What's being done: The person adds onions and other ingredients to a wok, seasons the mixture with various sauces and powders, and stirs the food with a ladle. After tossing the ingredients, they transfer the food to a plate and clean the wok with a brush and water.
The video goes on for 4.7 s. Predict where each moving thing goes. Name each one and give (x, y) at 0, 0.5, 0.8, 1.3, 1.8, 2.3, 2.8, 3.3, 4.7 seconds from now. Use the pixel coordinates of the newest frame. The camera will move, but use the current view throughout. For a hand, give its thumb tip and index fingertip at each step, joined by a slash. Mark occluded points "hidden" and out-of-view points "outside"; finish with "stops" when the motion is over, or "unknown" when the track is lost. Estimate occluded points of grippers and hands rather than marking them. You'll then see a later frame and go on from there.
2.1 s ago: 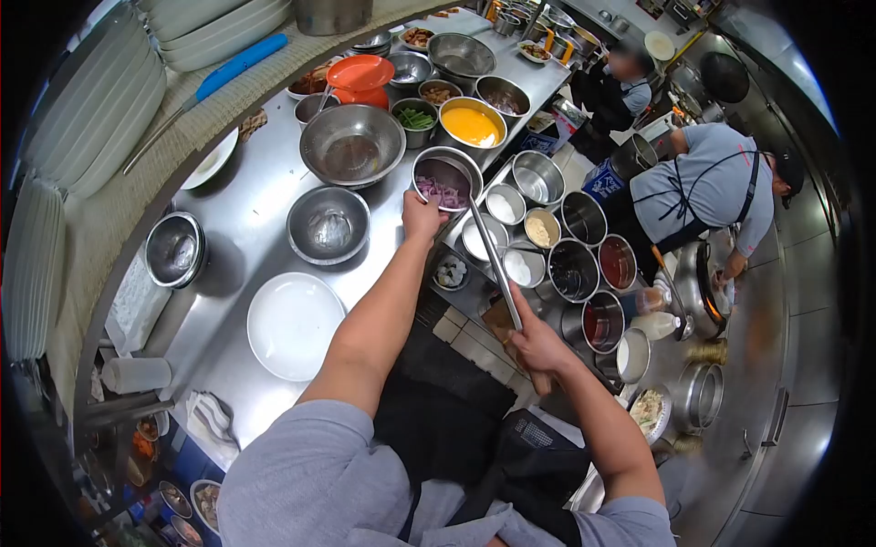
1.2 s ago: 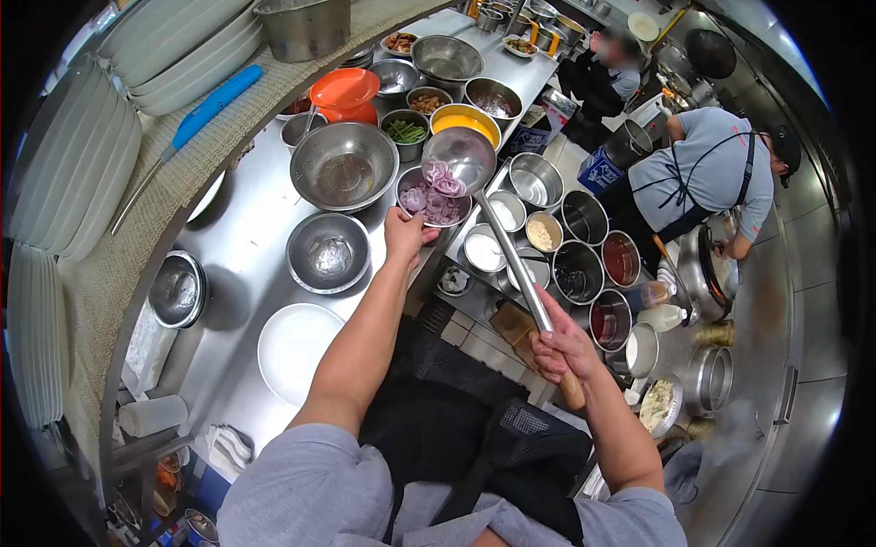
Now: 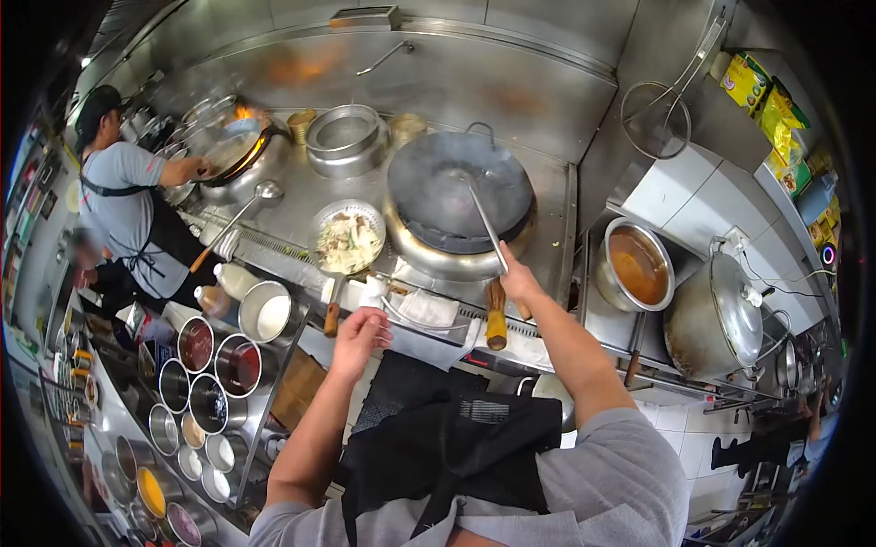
long steel ladle with wooden handle: (485, 219) (480, 208) (461, 205) (465, 207) (468, 220) (502, 203) (448, 217) (459, 211) (519, 192)
portion of sliced red onion: (261, 354) (373, 243) (431, 193) (429, 191) (439, 195) (450, 188) (410, 193) (426, 191) (460, 173)
left hand: (375, 313)/(385, 313) (379, 346)/(387, 339) (295, 383)/(307, 387) (293, 352)/(296, 351) (244, 369)/(258, 375) (360, 273)/(368, 270) (347, 304)/(355, 301) (336, 306)/(344, 306) (327, 297)/(329, 294)
right hand: (507, 268)/(503, 234) (502, 279)/(505, 240) (482, 274)/(484, 235) (487, 274)/(487, 235) (493, 289)/(493, 252) (511, 263)/(513, 226) (478, 283)/(476, 243) (466, 262)/(478, 230) (534, 252)/(535, 216)

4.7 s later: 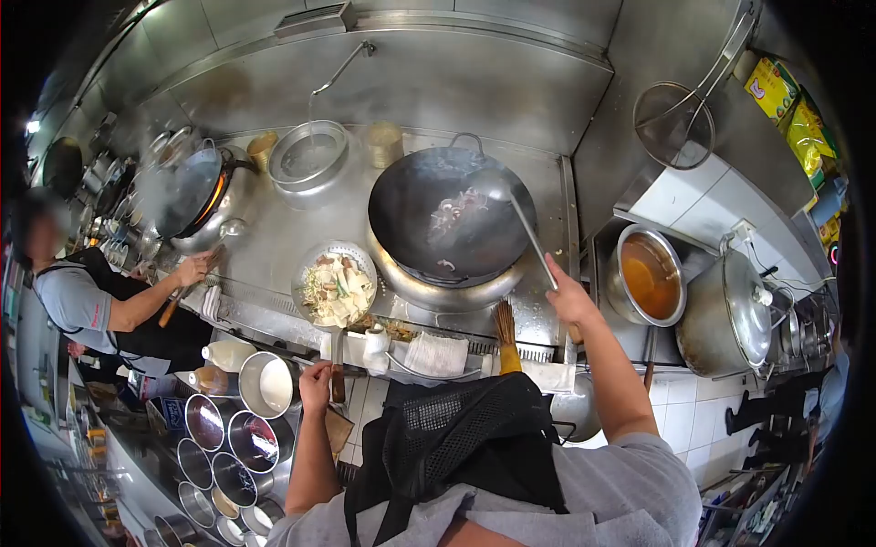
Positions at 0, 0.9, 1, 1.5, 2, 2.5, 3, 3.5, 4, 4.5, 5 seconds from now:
long steel ladle with wooden handle: (526, 224) (485, 286) (490, 282) (477, 241) (508, 228) (478, 229) (499, 235) (511, 216) (520, 242) (496, 232) (501, 226)
portion of sliced red onion: (456, 211) (435, 221) (435, 221) (428, 227) (437, 231) (437, 231) (437, 231) (437, 231) hidden hidden hidden
perforated steel strainer with wooden handle: (335, 286) (335, 286) (335, 287) (334, 286) (326, 287) (373, 222) (462, 163) (435, 173) (408, 184) (412, 184) (363, 195)
heap of chopped vegetables and meat: (337, 290) (337, 290) (337, 289) (337, 290) (328, 290) (375, 227) (459, 151) (454, 167) (445, 232) stops
left hand: (328, 365)/(329, 360) (331, 369)/(332, 366) (329, 367)/(333, 362) (335, 365)/(340, 365) (338, 373)/(334, 374) (376, 328)/(371, 325) (484, 255)/(474, 253) (397, 264)/(389, 251) (373, 288)/(358, 265) (400, 296)/(384, 271) (385, 320)/(370, 294)
right hand: (549, 294)/(547, 252) (553, 364)/(536, 314) (550, 355)/(535, 310) (497, 292)/(502, 253) (523, 287)/(520, 252) (515, 345)/(521, 292) (498, 294)/(514, 256) (536, 262)/(529, 231) (562, 335)/(556, 294) (510, 266)/(509, 244) (536, 311)/(538, 264)

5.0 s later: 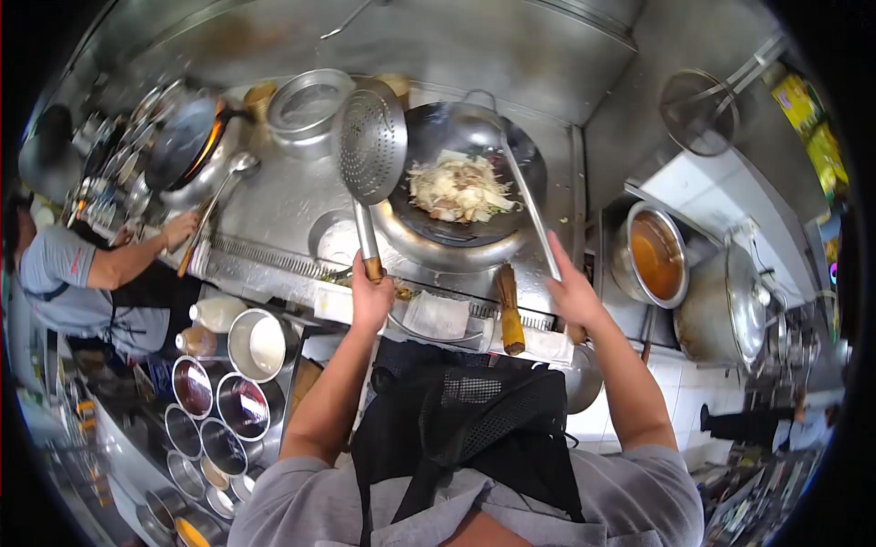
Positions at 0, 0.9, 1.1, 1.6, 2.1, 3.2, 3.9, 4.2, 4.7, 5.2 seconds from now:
long steel ladle with wooden handle: (521, 185) (489, 201) (412, 163) (222, 365) (198, 406) (205, 408) (206, 449) (213, 464) (208, 468) (202, 458)
perforated steel strainer with wooden handle: (370, 144) (332, 237) stops
small metal spoon: hidden hidden hidden hidden (247, 534) (247, 496) (250, 496) (237, 506) (217, 522) (216, 510)
left hand: (389, 276)/(374, 248) (303, 441)/(284, 436) (280, 503)/(272, 503) (233, 512)/(231, 512) outside/(247, 545) (241, 513)/(243, 506) (245, 514)/(247, 507) (236, 528)/(238, 522) (211, 531)/(214, 529) (210, 518)/(212, 514)
right hand: (550, 277)/(558, 228) (509, 269)/(506, 243) (467, 281)/(459, 249) (325, 407)/(307, 393) (274, 430)/(262, 420) (274, 430)/(264, 418) (259, 463)/(253, 451) (254, 473)/(238, 453) (245, 482)/(230, 455) (244, 476)/(226, 449)

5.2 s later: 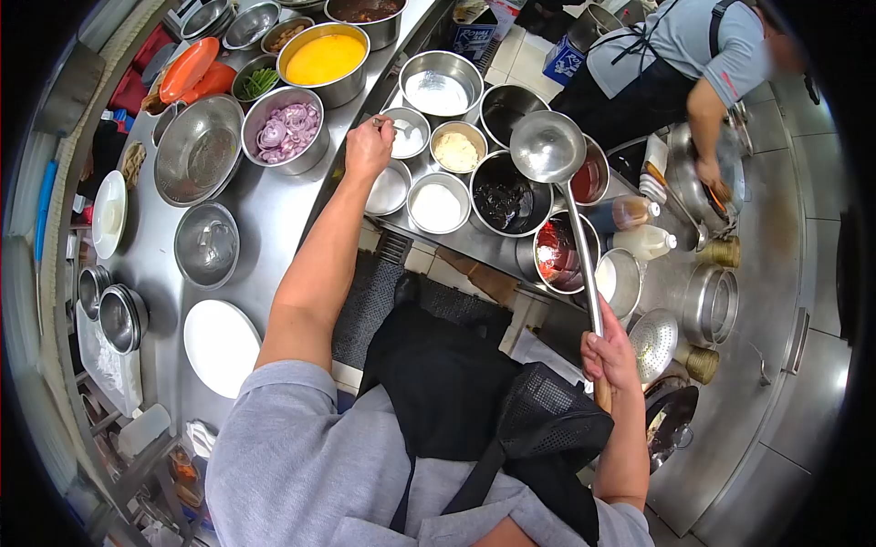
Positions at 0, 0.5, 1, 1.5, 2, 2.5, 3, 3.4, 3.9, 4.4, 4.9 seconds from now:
long steel ladle with wooden handle: (576, 226) (577, 225) (564, 223) (612, 223) (583, 238) (580, 257) (567, 256) (561, 265) (571, 274) (670, 449) (647, 491)
black wok with loop handles: (671, 425) (671, 425) (671, 425) (671, 425) (671, 425) (671, 425) (671, 425) (671, 425) (671, 425) (671, 425) (656, 446)
small metal spoon: (396, 129) (388, 138) (418, 110) (437, 137) (475, 134) (397, 192) (358, 208) stops
left hand: (389, 118)/(390, 120) (357, 132)/(367, 131) (418, 103)/(417, 107) (421, 124)/(427, 129) (430, 121)/(438, 124) (372, 183)/(379, 185) (366, 230)/(370, 233) (398, 251)/(398, 253) (459, 259)/(458, 257) (591, 412)/(594, 406) (637, 465)/(637, 457)
right hand: (589, 337)/(596, 289) (591, 330)/(597, 284) (593, 336)/(591, 284) (620, 336)/(624, 287) (604, 343)/(605, 293) (603, 361)/(602, 311) (586, 350)/(593, 298) (587, 355)/(588, 305) (583, 365)/(586, 317) (625, 513)/(640, 480) (595, 509)/(619, 513)

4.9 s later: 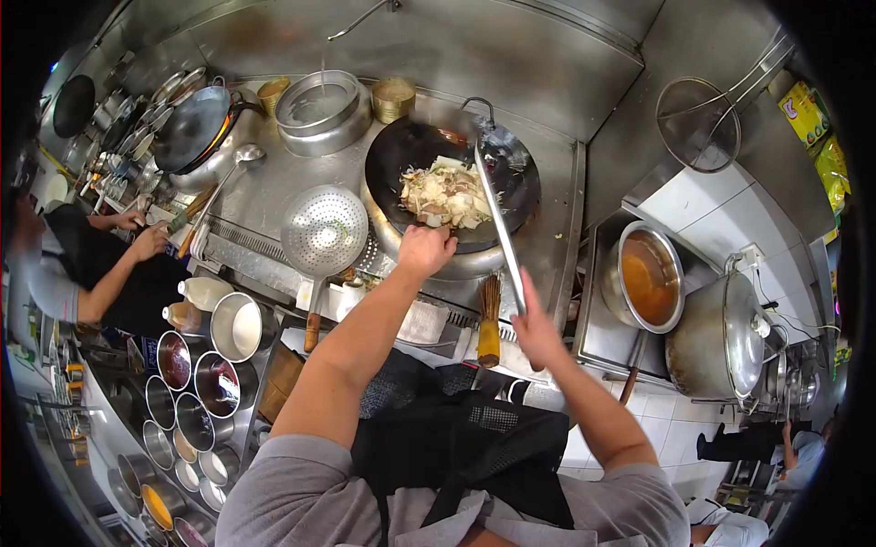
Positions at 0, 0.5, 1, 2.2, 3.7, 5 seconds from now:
long steel ladle with wooden handle: (494, 212) (486, 239) (193, 322) (138, 426) (397, 212) (515, 218)
plastic bottle of pale liquid: (207, 293) (207, 293) (207, 293) (207, 293) (204, 291) (398, 162)
left hand: (453, 239)/(442, 240) (445, 240)/(434, 241) (288, 384)/(284, 372) (265, 479)/(262, 469) (205, 291)/(182, 294) (382, 182)/(396, 133)
right hand: (515, 312)/(529, 266) (521, 331)/(527, 293) (274, 386)/(258, 351) (157, 439)/(146, 414) (434, 310)/(444, 244) (534, 300)/(535, 253)

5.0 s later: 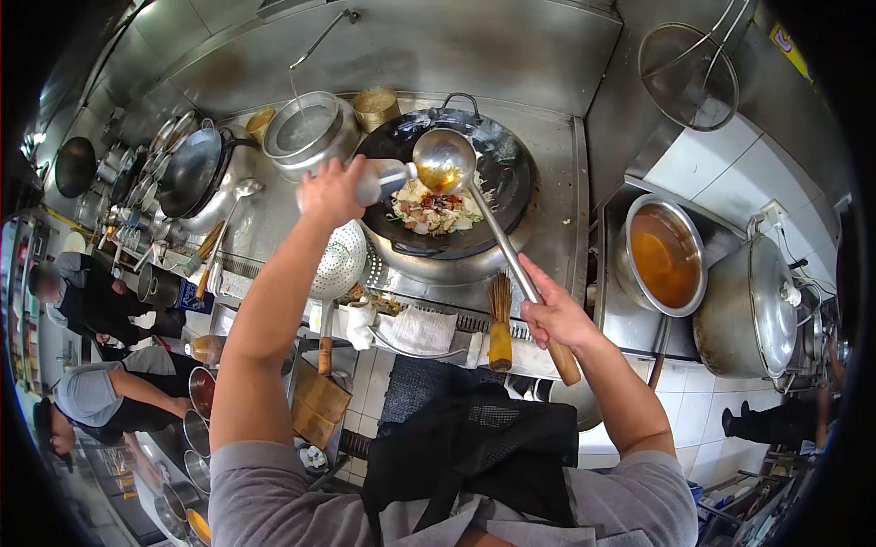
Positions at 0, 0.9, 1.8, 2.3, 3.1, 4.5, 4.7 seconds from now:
long steel ladle with wooden handle: (493, 222) (481, 224) (454, 220) (429, 194) (449, 239) (498, 233) (487, 227)
plastic bottle of pale liquid: (367, 183) (247, 242) (214, 329) (214, 329) hidden hidden hidden
plastic bottle of dark sauce: (208, 350) (208, 350) (207, 351) (188, 334) (313, 189) (335, 171) (312, 190)
left hand: (356, 206)/(360, 153) (266, 261)/(227, 239) (210, 339)/(203, 348) (162, 324)/(162, 326) (373, 178)/(370, 174) (405, 160)/(397, 153) (329, 141)/(324, 135)
right hand: (524, 308)/(521, 255) (503, 277)/(506, 242) (477, 302)/(481, 257) (457, 285)/(460, 233) (473, 336)/(481, 283) (526, 320)/(525, 272) (518, 309)/(517, 261)

